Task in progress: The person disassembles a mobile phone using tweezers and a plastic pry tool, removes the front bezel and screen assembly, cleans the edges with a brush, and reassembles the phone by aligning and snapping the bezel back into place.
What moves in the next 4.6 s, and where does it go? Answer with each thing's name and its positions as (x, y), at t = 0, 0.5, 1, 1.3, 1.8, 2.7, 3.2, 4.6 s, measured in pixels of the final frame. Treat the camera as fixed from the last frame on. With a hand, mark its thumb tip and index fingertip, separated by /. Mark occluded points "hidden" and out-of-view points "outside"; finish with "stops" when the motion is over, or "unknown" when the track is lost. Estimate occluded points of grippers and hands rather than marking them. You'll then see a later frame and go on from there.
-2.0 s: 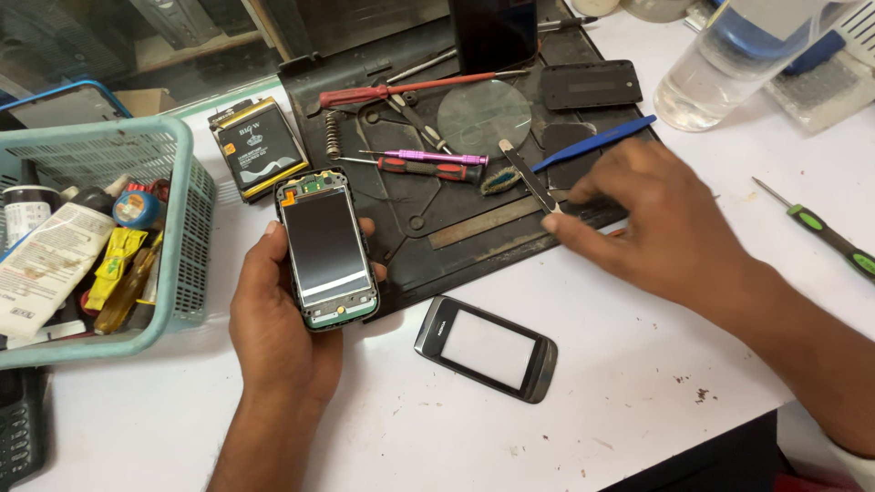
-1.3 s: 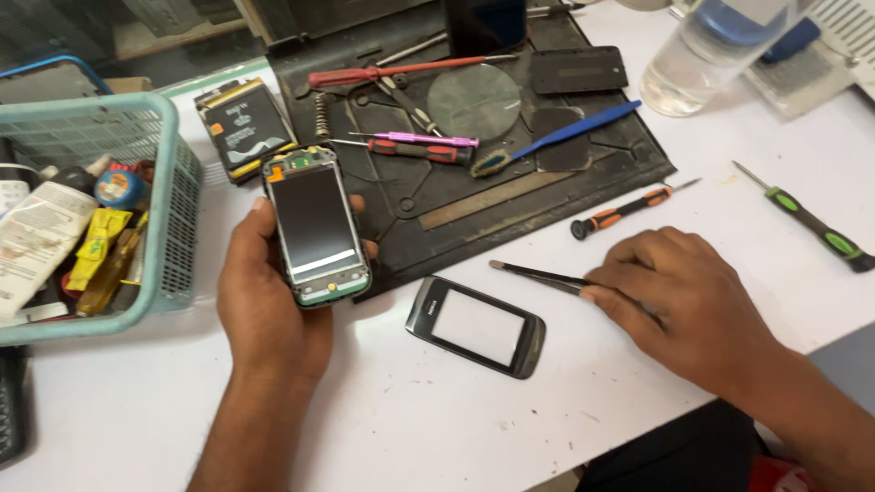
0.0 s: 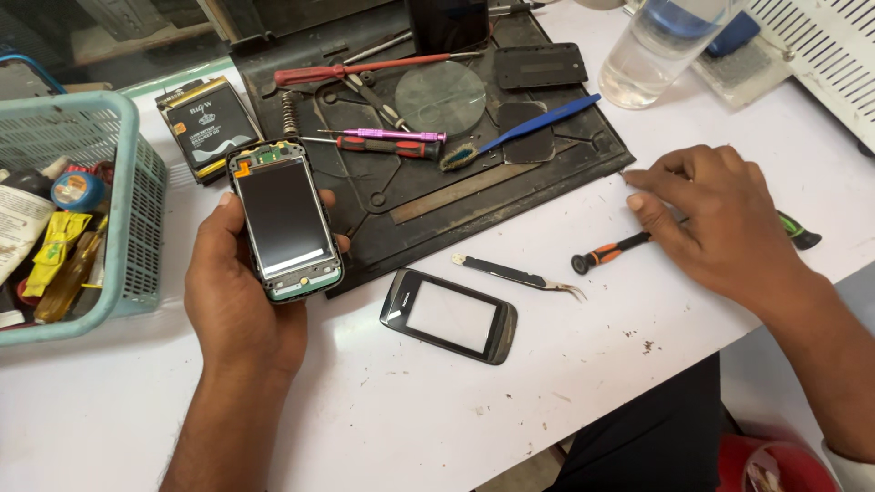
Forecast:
opened phone with exposed screen: (284, 221) (291, 221) (289, 223) (267, 218) (273, 221) (356, 253) (362, 252) (355, 253)
small black plastic strip: hidden hidden (612, 200) (608, 201) (545, 227) (434, 220) (430, 218) (434, 244)
left hand: (228, 199)/(287, 177) (232, 202)/(290, 179) (230, 200)/(291, 176) (199, 196)/(259, 173) (207, 200)/(275, 178) (364, 274)/(382, 220) (375, 285)/(387, 221) (354, 292)/(375, 217)
right hand: (634, 205)/(634, 186) (612, 207)/(605, 181) (636, 216)/(627, 194) (621, 212)/(617, 199) (559, 238)/(552, 222) (450, 238)/(433, 202) (444, 235)/(427, 205) (452, 263)/(430, 228)

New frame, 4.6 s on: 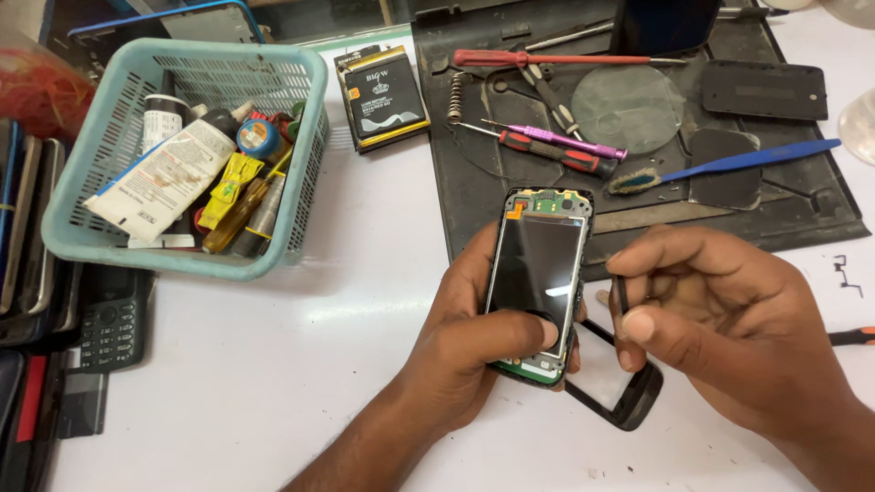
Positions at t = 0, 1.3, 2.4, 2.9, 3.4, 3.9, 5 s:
opened phone with exposed screen: (536, 284) (521, 282) (542, 297) (542, 298) (542, 300) (543, 295) (555, 298)
small black plastic strip: (622, 294) (617, 288) (629, 300) (636, 286) (616, 309) (636, 293) (602, 292)
left hand: (536, 334)/(559, 245) (520, 311)/(547, 227) (530, 323)/(577, 243) (529, 322)/(579, 244) (530, 323)/(574, 249) (548, 324)/(570, 231) (569, 328)/(560, 227)
right hand: (644, 324)/(619, 272) (639, 317)/(614, 268) (640, 331)/(643, 273) (650, 313)/(644, 265) (657, 317)/(648, 293) (670, 299)/(666, 277) (639, 293)/(620, 281)

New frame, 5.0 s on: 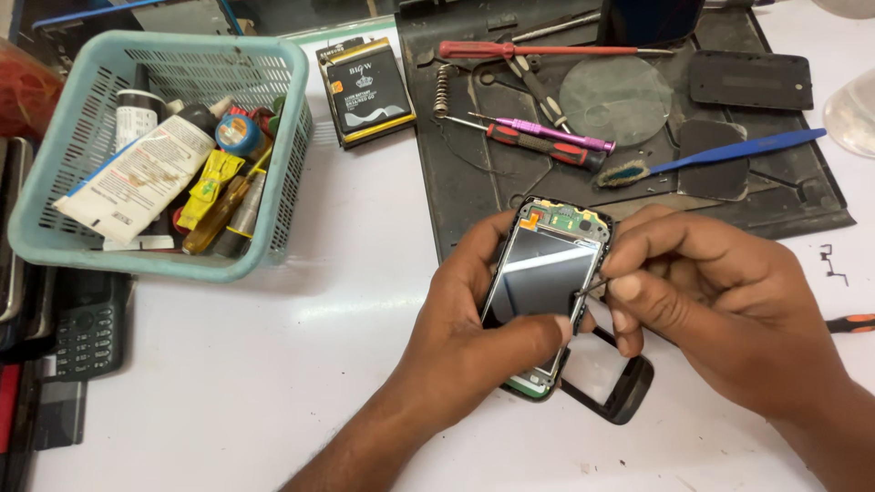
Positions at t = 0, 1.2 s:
opened phone with exposed screen: (544, 294) (513, 286)
small black plastic strip: (592, 287) (567, 292)
left hand: (559, 325)/(549, 221) (555, 313)/(519, 245)
right hand: (629, 287)/(610, 275) (589, 300)/(582, 288)

